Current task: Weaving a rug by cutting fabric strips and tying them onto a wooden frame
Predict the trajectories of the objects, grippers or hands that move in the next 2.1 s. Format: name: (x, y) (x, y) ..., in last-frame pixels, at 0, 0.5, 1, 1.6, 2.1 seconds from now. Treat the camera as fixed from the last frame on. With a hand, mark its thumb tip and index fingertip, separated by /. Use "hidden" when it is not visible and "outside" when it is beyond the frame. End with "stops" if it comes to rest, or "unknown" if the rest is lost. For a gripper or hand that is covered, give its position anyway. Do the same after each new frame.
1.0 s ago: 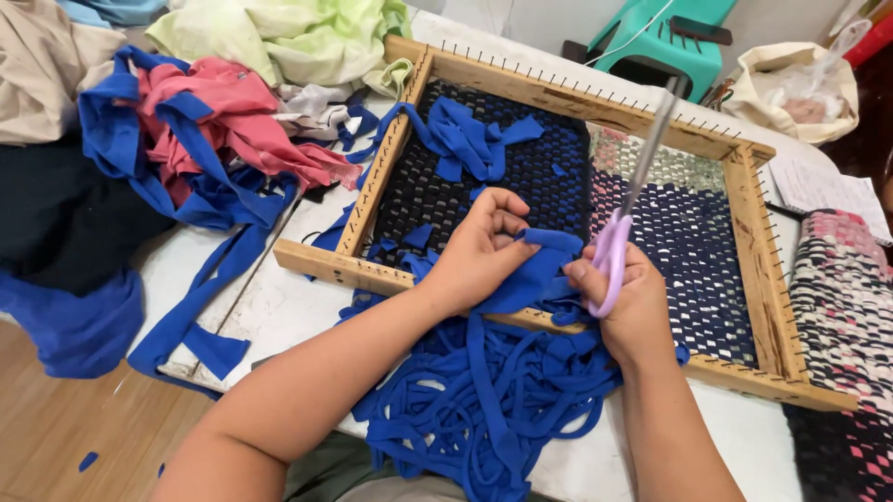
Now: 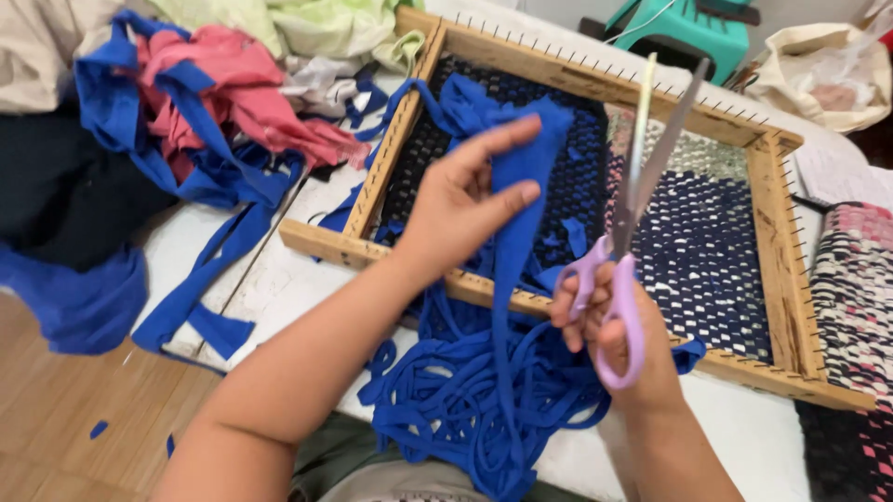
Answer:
purple-handled scissors: (622, 237) (557, 246) (544, 249) (543, 256) (546, 249)
blue fabric piece with long strip: (526, 174) (510, 147) (505, 156) (502, 161) (506, 171)
left hand: (540, 193)/(535, 125) (519, 189)/(505, 82) (514, 188)/(506, 80) (515, 200)/(501, 73) (509, 176)/(482, 67)
right hand: (605, 316)/(582, 273) (556, 322)/(527, 289) (538, 321)/(527, 292) (537, 313)/(536, 313) (543, 306)/(532, 297)

